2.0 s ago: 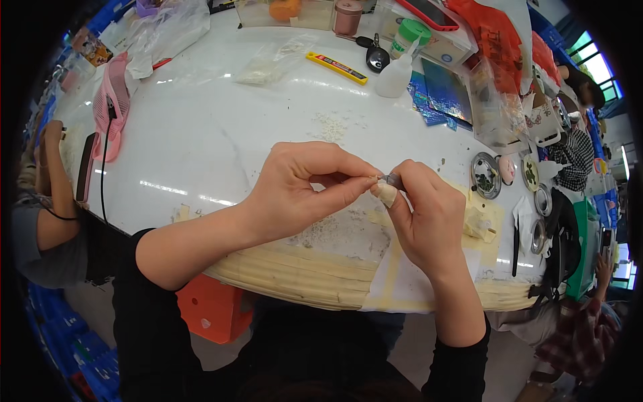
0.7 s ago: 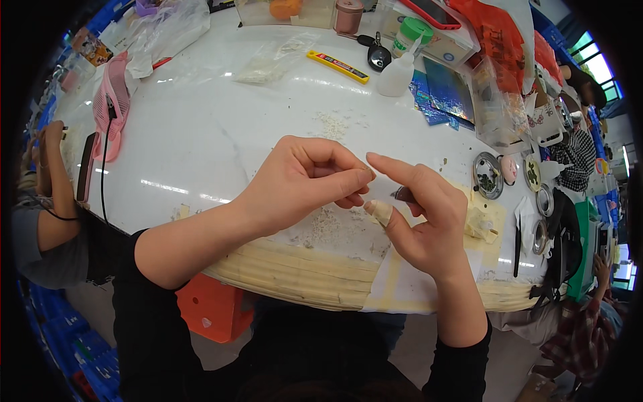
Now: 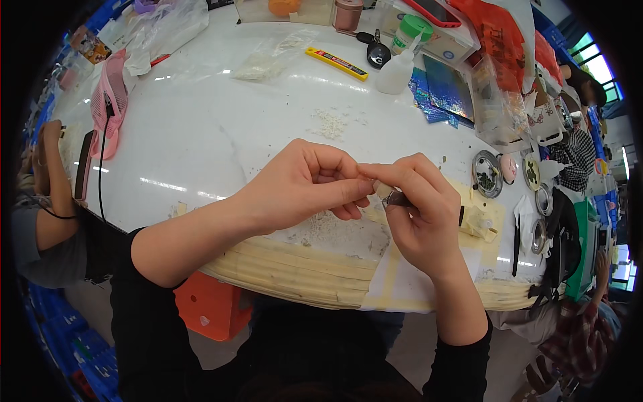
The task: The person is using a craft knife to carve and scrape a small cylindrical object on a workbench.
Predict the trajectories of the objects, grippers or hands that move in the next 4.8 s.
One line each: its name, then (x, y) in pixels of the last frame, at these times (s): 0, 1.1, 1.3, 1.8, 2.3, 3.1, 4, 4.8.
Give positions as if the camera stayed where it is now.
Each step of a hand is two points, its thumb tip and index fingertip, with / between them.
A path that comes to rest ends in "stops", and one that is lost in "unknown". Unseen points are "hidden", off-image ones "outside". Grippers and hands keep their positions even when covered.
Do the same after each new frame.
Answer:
metal craft knife: (402, 199) (417, 196) (407, 196) (407, 193) (402, 183) (395, 183) stops
tiny white cylindrical piece: (375, 182) (371, 170) (370, 175) (377, 177) (377, 175) (379, 181) stops
left hand: (368, 186)/(369, 193) (358, 181)/(365, 179) (357, 185)/(366, 180) (358, 187)/(369, 179) (353, 181)/(369, 173) stops
right hand: (395, 200)/(371, 170) (395, 197)/(381, 169) (387, 195)/(381, 176) (388, 196)/(387, 180) (376, 195)/(396, 187) (373, 192)/(400, 191) (377, 192)/(401, 190) (381, 195)/(400, 194)

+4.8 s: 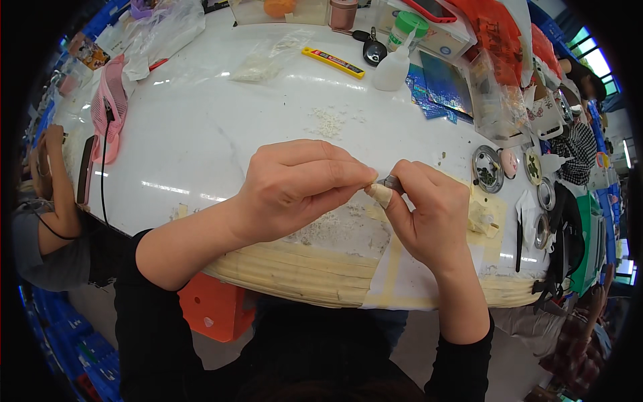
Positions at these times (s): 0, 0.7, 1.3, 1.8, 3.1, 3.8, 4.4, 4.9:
metal craft knife: (393, 183) (394, 183) (393, 185) (396, 178) (417, 186) (413, 194) (409, 195) (419, 199)
right hand: (380, 193)/(399, 191) (377, 191)/(399, 188) (373, 192)/(400, 192) (370, 185)/(404, 188) (389, 193)/(382, 176) (391, 194)/(385, 171) (388, 196)/(380, 175) (399, 198)/(379, 173)

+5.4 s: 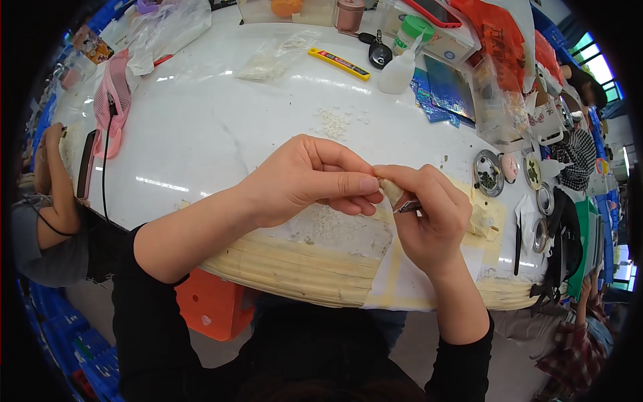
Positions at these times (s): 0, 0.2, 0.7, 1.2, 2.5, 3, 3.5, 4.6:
metal craft knife: (411, 206) (412, 203) (398, 195) (391, 176) (391, 183) stops
tiny white cylindrical piece: (378, 179) (377, 180) (366, 163) (376, 172) (377, 180) (379, 180) hidden (378, 181)
left hand: (366, 178)/(374, 181) (364, 177)/(372, 183) (355, 166)/(363, 164) (354, 177)/(371, 167) (355, 181)/(373, 172) (355, 183)/(374, 174) unknown
right hand: (396, 192)/(383, 170) (398, 197)/(378, 167) (374, 202)/(371, 150) (373, 184)/(396, 182) (379, 191)/(396, 192) (368, 192)/(397, 192) stops

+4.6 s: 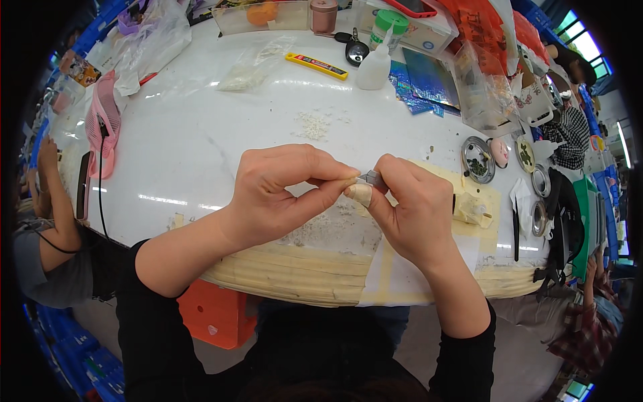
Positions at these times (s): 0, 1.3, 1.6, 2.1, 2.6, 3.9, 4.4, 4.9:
metal craft knife: (374, 179) (391, 188) (390, 191) (386, 165) (378, 173) (390, 174) (385, 194) (385, 194)
tiny white cylindrical piece: (359, 178) (353, 169) (355, 170) (353, 167) (359, 171) (350, 161) (341, 150) (346, 162)
left hand: (333, 182)/(352, 172) (342, 165)/(349, 177) (345, 171)/(352, 174) (338, 173)/(348, 167) (337, 175)/(351, 164) (339, 161)/(344, 166) (329, 145)/(331, 153) (336, 157)/(338, 167)
right hand: (351, 191)/(381, 188) (376, 187)/(361, 168) (378, 186)/(362, 165) (358, 188)/(369, 165) (359, 182)/(384, 180) (367, 185)/(364, 151) (379, 187)/(366, 167) (371, 192)/(366, 175)

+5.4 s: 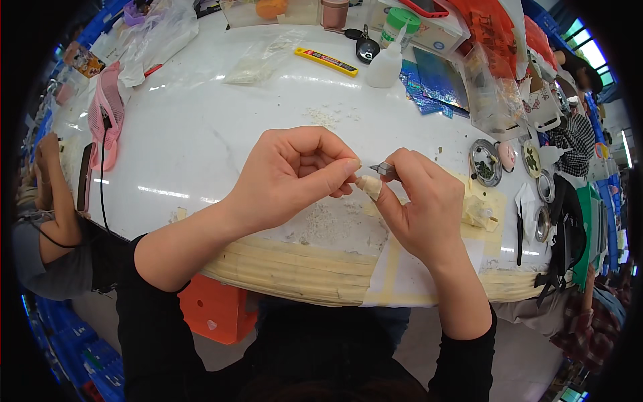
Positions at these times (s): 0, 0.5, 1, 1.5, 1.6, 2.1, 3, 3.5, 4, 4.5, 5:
metal craft knife: (388, 171) (398, 193) (404, 193) (390, 179) (389, 178) (388, 177) (389, 178) (386, 175) (410, 188) (413, 186) (413, 184)
tiny white cylindrical piece: (360, 163) (362, 165) (361, 165) (368, 177) (367, 177) (365, 176) (361, 174) (359, 173) (354, 155) stops
right hand: (370, 184)/(391, 176) (379, 193)/(374, 170) (382, 192)/(379, 176) (360, 188)/(394, 185) (359, 188)/(394, 185) (365, 188)/(394, 186) (368, 186)/(396, 186) (371, 189)/(389, 188) (387, 191)/(363, 157) stops

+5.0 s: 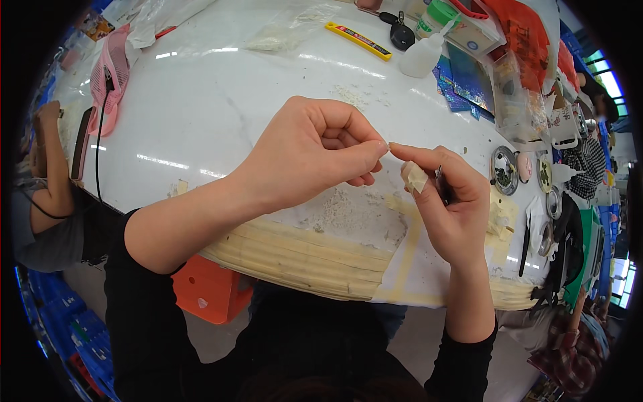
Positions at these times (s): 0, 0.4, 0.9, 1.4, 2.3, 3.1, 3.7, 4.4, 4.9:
metal craft knife: (442, 183) (435, 167) (414, 165) (414, 167) (413, 166) (423, 167) (438, 178) (428, 182) (429, 167)
tiny white cylindrical piece: (388, 146) (389, 148) (398, 162) (397, 165) hidden (396, 164) (402, 182) (395, 176) (399, 162)
left hand: (385, 148)/(380, 154) (376, 158)/(378, 155) (379, 164)/(390, 160) (373, 164)/(390, 159) unknown
right hand: (415, 184)/(396, 151) (402, 175)/(409, 159) (394, 173)/(423, 177) (396, 176)/(419, 182) (393, 175)/(420, 182) (399, 174)/(422, 188) (409, 180)/(412, 190) (403, 186)/(409, 188) (405, 159)/(412, 173)

